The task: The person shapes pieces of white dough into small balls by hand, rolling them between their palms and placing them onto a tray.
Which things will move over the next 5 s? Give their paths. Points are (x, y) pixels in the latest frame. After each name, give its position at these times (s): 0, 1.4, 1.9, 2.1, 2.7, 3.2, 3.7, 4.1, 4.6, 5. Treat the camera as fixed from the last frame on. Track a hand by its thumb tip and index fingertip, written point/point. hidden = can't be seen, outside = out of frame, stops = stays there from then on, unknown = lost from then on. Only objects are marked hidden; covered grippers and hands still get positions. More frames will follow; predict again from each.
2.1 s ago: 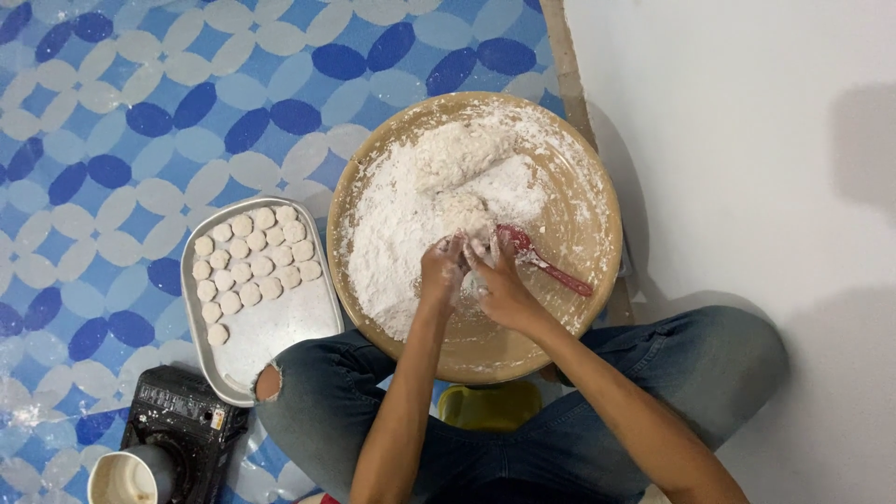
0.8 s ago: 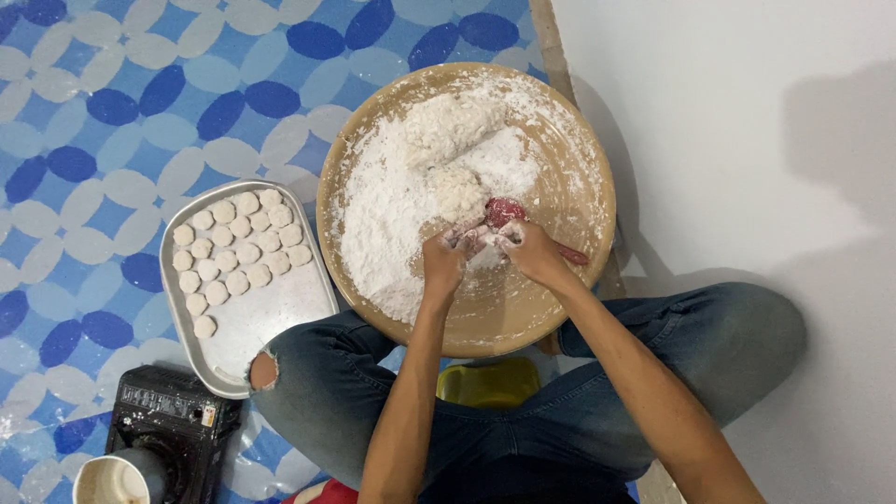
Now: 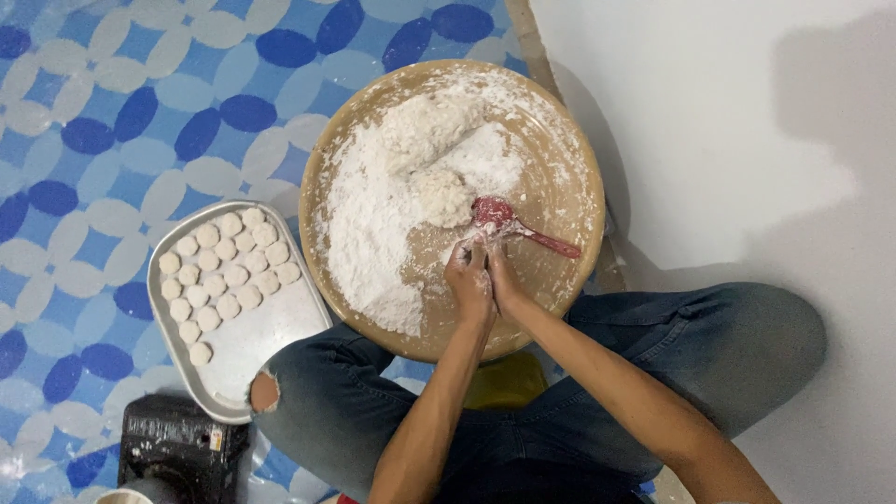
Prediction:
red plastic spoon: (522, 230) (550, 218) (529, 207) (527, 204) (524, 204) (522, 220) (524, 225) (520, 230) (527, 194) (499, 209)
left hand: (481, 241)/(489, 246) (448, 232)/(453, 233) (437, 221)/(436, 235) (421, 226)/(414, 222) (436, 294)/(424, 268) (429, 291)/(425, 269) (433, 293)/(427, 265) (439, 292)/(427, 265) stops
right hand: (471, 262)/(474, 256) (573, 219)/(553, 188) (561, 202)/(545, 187) (569, 210)/(534, 184) (572, 207)/(545, 205) (557, 220)/(533, 217) (573, 220)/(545, 212) (568, 227)/(539, 221) (574, 197)/(546, 195) (544, 208)/(518, 207)

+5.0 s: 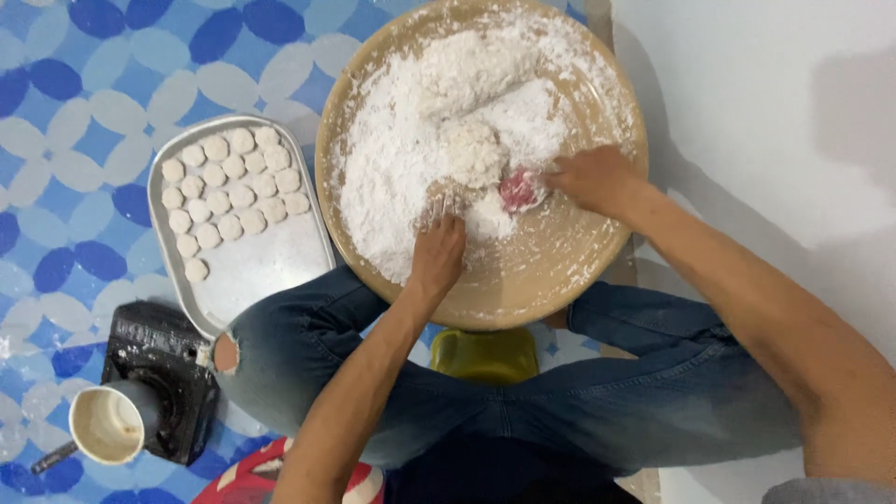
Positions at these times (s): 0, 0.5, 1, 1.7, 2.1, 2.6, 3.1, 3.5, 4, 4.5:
red plastic spoon: (550, 181) (570, 183) (549, 234) (553, 306) (543, 332) (506, 324) (484, 300) (472, 304) (428, 315) (446, 333)
left hand: (460, 262)/(455, 225) (457, 258)/(455, 229) (459, 260)/(460, 231) (457, 241)/(461, 230) (457, 238)/(463, 230) (457, 223)/(464, 223) (433, 256)/(438, 249) (463, 327)/(458, 318) (436, 327)/(428, 314) (449, 363)/(444, 335)
right hand: (583, 188)/(555, 183) (601, 192)/(571, 191) (586, 257)/(561, 239) (565, 333)/(556, 305) (551, 351)/(548, 331) (512, 335)/(512, 328) (493, 327)/(490, 299) (478, 351)/(478, 311) (508, 294)/(498, 273) (514, 245)/(517, 215)

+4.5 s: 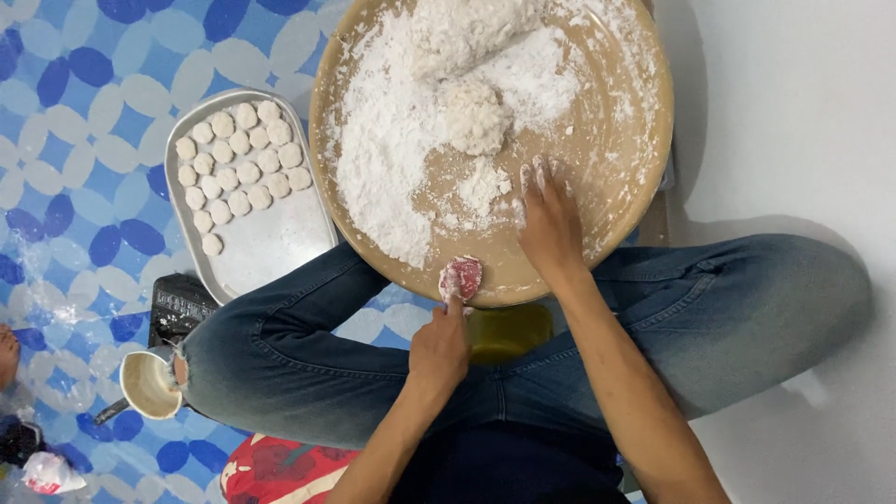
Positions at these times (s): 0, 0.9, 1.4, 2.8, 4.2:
red plastic spoon: (454, 300) (467, 250) (483, 254) (500, 267) (600, 296)
left hand: (456, 329)/(453, 301) (474, 276)/(468, 248) (489, 274)/(483, 253) (502, 279)/(498, 260) (494, 261)/(503, 239)
right hand: (523, 208)/(529, 176) (517, 218)/(531, 170) (530, 207)/(546, 163) (539, 212)/(559, 168) (585, 300)/(594, 256)

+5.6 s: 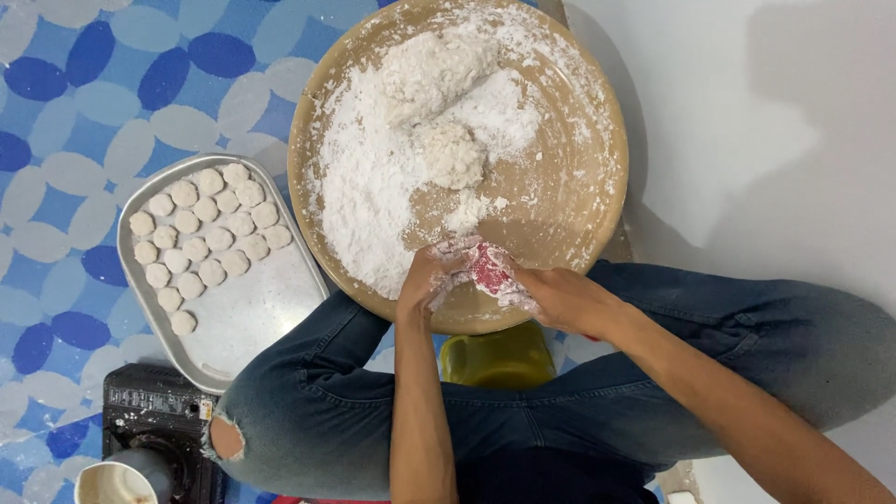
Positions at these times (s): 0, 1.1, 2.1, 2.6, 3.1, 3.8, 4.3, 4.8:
red plastic spoon: (522, 294) (564, 131) (553, 128) stops
small piece of white dough: hidden hidden hidden hidden (470, 149) (479, 157) (472, 160) (484, 162)
left hand: (475, 257)/(471, 241) (468, 235)/(468, 222) (446, 203)/(442, 196) (432, 181)/(443, 172) (427, 185)/(435, 173) (453, 179)/(457, 169) (447, 185)/(452, 169) (452, 177)/(459, 175)
right hand: (537, 306)/(508, 272) (565, 143)/(547, 97) (472, 155)/(468, 140) (466, 174)/(463, 166) (499, 147)/(502, 138) (478, 187)/(485, 149) (463, 172)/(471, 157) (500, 167)/(510, 155)

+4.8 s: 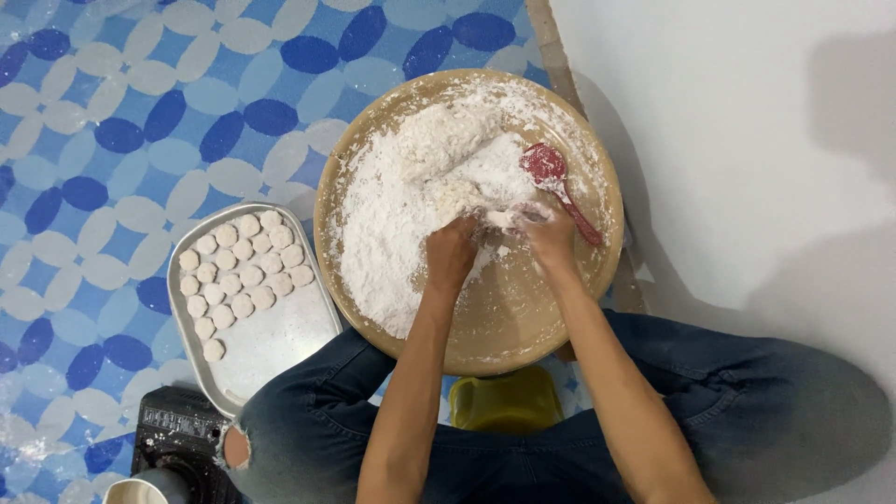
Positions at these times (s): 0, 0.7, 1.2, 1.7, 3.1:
small piece of white dough: (501, 218) (560, 215) (526, 226) (474, 251) (475, 264)
left hand: (472, 230)/(479, 229) (464, 239)/(472, 234) (478, 215)/(476, 202) (455, 219)/(478, 210) (456, 248)/(468, 242)
right hand: (516, 224)/(526, 212) (566, 229)/(577, 203) (537, 242)/(544, 224) (498, 285)/(484, 261) (492, 274)/(481, 250)

